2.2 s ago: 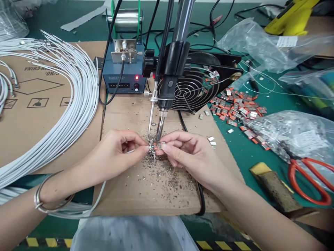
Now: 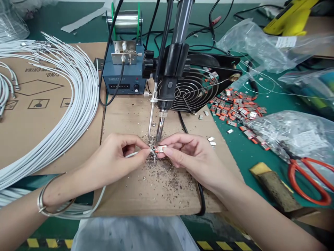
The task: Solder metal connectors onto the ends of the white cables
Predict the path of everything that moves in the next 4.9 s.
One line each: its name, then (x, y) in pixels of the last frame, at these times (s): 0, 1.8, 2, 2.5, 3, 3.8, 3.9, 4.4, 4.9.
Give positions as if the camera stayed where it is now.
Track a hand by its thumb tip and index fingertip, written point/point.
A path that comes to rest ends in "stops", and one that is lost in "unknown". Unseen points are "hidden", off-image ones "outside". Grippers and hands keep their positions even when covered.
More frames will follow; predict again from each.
white cable: hidden hidden hidden (15, 104) hidden outside outside outside outside
left hand: (149, 152)/(150, 157) (120, 206)/(124, 194) (62, 145)/(46, 141) (11, 133)/(27, 136) unknown
right hand: (160, 150)/(159, 147) (316, 221)/(248, 203) (314, 210)/(260, 200) (297, 201)/(264, 198) (245, 223)/(218, 206) outside outside outside outside

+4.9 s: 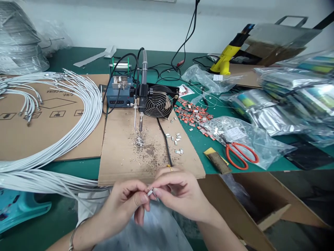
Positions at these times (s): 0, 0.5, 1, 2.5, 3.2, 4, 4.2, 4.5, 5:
white cable: (149, 194) (144, 181) (146, 179) (127, 208) (116, 187) (112, 170) (112, 169) (114, 166) (114, 166)
metal connector with orange end: hidden hidden hidden hidden hidden (150, 143) (142, 138) (143, 134) (143, 134)
left hand: (152, 192)/(149, 207) (147, 185)/(144, 192) (150, 184)/(144, 190) (146, 184)/(143, 198) (130, 168)/(123, 174) (139, 139)/(137, 144) (138, 138)/(136, 143) stops
right hand: (152, 190)/(145, 194) (147, 182)/(144, 179) (147, 175)/(153, 182) (143, 185)/(147, 185) (203, 131)/(204, 132) (147, 141)/(152, 144) (141, 136)/(144, 138) (141, 133)/(143, 135) (142, 133)/(144, 135)

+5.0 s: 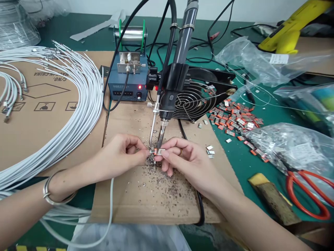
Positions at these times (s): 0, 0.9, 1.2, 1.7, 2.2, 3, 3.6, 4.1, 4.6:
left hand: (150, 152)/(146, 160) (148, 153)/(145, 161) (150, 155)/(146, 162) (149, 154)/(146, 163) (149, 157)/(148, 164) stops

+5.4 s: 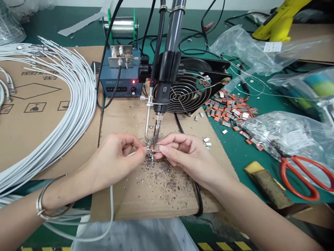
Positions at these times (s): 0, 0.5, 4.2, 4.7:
right hand: (157, 147)/(157, 147) (158, 148)/(158, 148) outside (152, 248)/(153, 248)

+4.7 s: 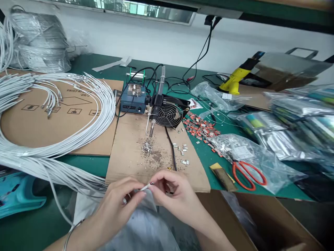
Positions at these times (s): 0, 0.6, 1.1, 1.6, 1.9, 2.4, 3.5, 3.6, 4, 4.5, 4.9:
white cable: (127, 199) (149, 190) (125, 221) (124, 226) (133, 219) (152, 184) (119, 171) (120, 170) (119, 169) (123, 166) (124, 165)
metal connector with orange end: hidden hidden hidden hidden hidden hidden hidden hidden (159, 143) (153, 139) (153, 139)
left hand: (146, 193)/(148, 194) (155, 195)/(150, 197) (148, 185)/(147, 194) (153, 193)/(148, 212) (153, 188)/(149, 199) (153, 186)/(151, 194) (144, 145)/(141, 145) (147, 143)/(144, 144) (148, 143)/(146, 148) (149, 141)/(146, 145) (149, 140)/(147, 145)
right hand: (147, 185)/(148, 188) (150, 185)/(157, 191) (155, 179)/(156, 179) (150, 202)/(157, 205) (154, 195)/(154, 188) (154, 181)/(156, 186) (206, 139)/(209, 142) (206, 140)/(208, 141) (158, 144)/(156, 143) (153, 139)/(152, 140) (153, 139)/(152, 140)

